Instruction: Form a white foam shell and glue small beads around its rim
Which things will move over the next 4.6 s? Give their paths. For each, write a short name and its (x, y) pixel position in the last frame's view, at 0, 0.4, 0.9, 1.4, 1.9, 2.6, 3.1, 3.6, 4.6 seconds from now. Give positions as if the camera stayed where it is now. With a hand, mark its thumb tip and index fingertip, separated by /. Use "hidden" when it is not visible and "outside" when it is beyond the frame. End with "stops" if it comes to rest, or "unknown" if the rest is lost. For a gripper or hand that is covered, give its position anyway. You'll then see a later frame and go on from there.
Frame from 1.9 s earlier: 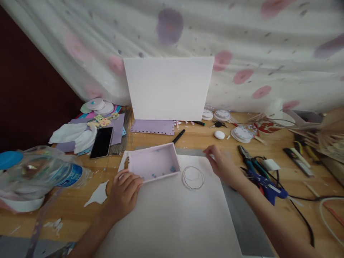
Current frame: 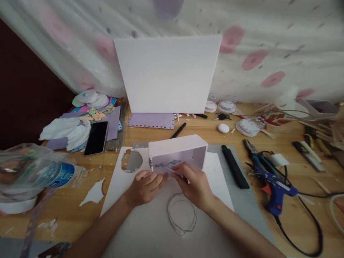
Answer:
shallow lilac box: (178, 153) (177, 154) (178, 155) (178, 154) (177, 154) (166, 152) (166, 152) (164, 146) (166, 148)
teal tweezers: (177, 174) (187, 171) (182, 172) (181, 170) (188, 169) (208, 172) (208, 171) (200, 177) (220, 177)
left hand: (162, 182)/(167, 179) (161, 180)/(169, 177) (162, 182)/(169, 178) (161, 182)/(169, 176) (161, 181)/(168, 176) (154, 171)/(159, 168) (154, 177)/(164, 172) (171, 175)/(172, 167) (156, 167)/(143, 137)
right hand: (174, 174)/(174, 176) (187, 172)/(188, 175) (182, 172)/(183, 173) (181, 170)/(182, 172) (185, 170)/(189, 173) (207, 172)/(214, 176) (207, 171)/(213, 173) (199, 180)/(208, 179) (217, 178)/(226, 180)

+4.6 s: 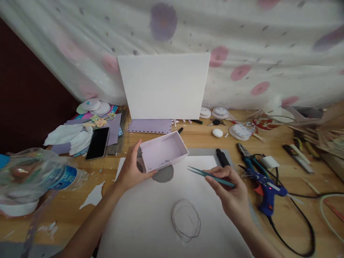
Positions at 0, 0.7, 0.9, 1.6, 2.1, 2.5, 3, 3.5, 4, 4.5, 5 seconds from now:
shallow lilac box: (163, 151) (173, 160) (173, 160) (167, 154) (156, 140) stops
teal tweezers: (211, 176) (179, 175) (178, 175) (200, 169) (196, 171) (195, 166) (198, 167) (201, 166) (175, 196) (161, 205) (164, 193)
white foam disc with wire loop: (186, 219) (186, 219) (186, 219) (186, 219) (186, 219) (186, 219) (186, 219) (175, 169) (174, 168) (174, 168) (177, 170)
small blue bead: hidden hidden hidden (178, 162) (179, 165) (178, 159) (181, 159) (185, 157) (170, 186) (157, 177) (166, 173)
left hand: (154, 169)/(142, 141) (160, 179)/(161, 163) (159, 178)/(161, 163) (154, 172)/(147, 146) (144, 151)/(138, 128) (172, 208)/(162, 165) (192, 244)/(192, 204) (176, 179)/(181, 157) (180, 200)/(181, 216) (161, 188)/(161, 201) (167, 183)/(172, 182)
right hand: (208, 176)/(217, 178) (179, 175)/(180, 177) (178, 175)/(179, 179) (194, 168)/(203, 172) (194, 171)/(201, 174) (193, 166)/(199, 169) (197, 166)/(202, 170) (201, 165)/(207, 169) (190, 218)/(184, 230) (198, 197)/(185, 185) (193, 196)/(177, 183)

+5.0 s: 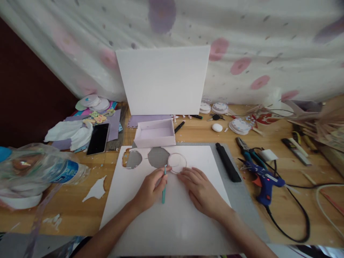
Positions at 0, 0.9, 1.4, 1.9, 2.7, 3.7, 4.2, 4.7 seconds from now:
teal tweezers: (164, 186) (160, 193) (162, 195) (163, 190) (167, 191) (166, 192) (165, 192) (171, 197)
blue hot glue gun: (267, 181) (267, 181) (265, 178) (264, 175) (206, 175) (205, 177) (266, 179) (268, 185)
small blue bead: (166, 166) (164, 170) (166, 172) (168, 167) (172, 170) (172, 170) (171, 170) (174, 171)
left hand: (167, 176)/(172, 176) (165, 178)/(169, 187) (166, 180)/(168, 189) (169, 176)/(170, 187) (172, 177)/(171, 190) (172, 178)/(171, 191) (171, 177)/(171, 190) (174, 181)/(178, 194)
right hand: (193, 189)/(177, 176) (200, 182)/(186, 174) unknown

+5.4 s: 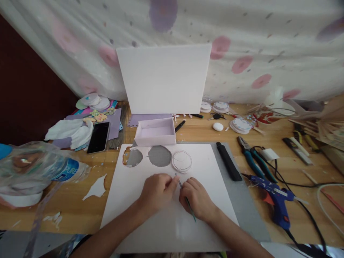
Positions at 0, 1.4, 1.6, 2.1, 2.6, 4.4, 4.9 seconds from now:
teal tweezers: (187, 199) (191, 181) (190, 181) (192, 182) (193, 185) (203, 166) (202, 166)
white foam disc with wire loop: (182, 161) (174, 161) stops
left hand: (176, 177)/(169, 190) (174, 171)/(178, 165) (173, 171)/(178, 166) (173, 172)/(175, 169) (173, 172)/(173, 171) unknown
right hand: (183, 189)/(183, 199) (186, 177)/(192, 179) (186, 178)/(191, 179) (187, 178)/(192, 180) (188, 180)/(193, 182) (200, 169)/(199, 163) (199, 169)/(199, 163)

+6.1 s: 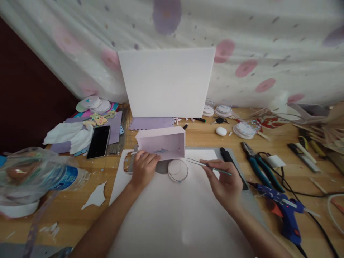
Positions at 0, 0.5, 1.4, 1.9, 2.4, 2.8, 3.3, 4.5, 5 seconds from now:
shallow lilac box: (161, 143) (162, 144) (159, 136) stops
teal tweezers: (210, 166) (174, 153) (209, 174) (197, 179) (197, 179) (198, 179) (202, 183) (164, 208) (167, 207)
small blue bead: hidden hidden (187, 170) (178, 179) (176, 178) (177, 179) (178, 177) (165, 181) (169, 181)
left hand: (156, 158)/(161, 158) (157, 158)/(160, 159) (162, 160)/(164, 156) (175, 181)/(178, 183) (174, 181)/(179, 184) (174, 181)/(179, 185) (176, 181)/(180, 183) (165, 196)/(160, 203) (168, 195)/(159, 200)
right hand: (204, 169)/(209, 168) (177, 153)/(173, 154) (208, 173)/(213, 176) (196, 178)/(202, 179) (197, 179)/(201, 180) (197, 180)/(201, 181) (201, 184)/(206, 187) (193, 195)/(185, 181) unknown

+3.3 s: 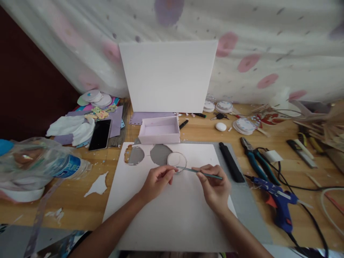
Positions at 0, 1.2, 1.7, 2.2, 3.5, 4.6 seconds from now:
teal tweezers: (200, 173) (163, 196) (165, 195) (168, 192) stops
blue hot glue gun: (279, 197) (279, 197) hidden hidden (203, 175) (204, 174)
small blue bead: (177, 168) (165, 171) (168, 172) (171, 170) stops
left hand: (174, 171)/(178, 174) (164, 185)/(159, 192) (167, 184)/(158, 189) (169, 181)/(160, 184) stops
right hand: (198, 174)/(203, 176) (191, 185)/(183, 172) unknown

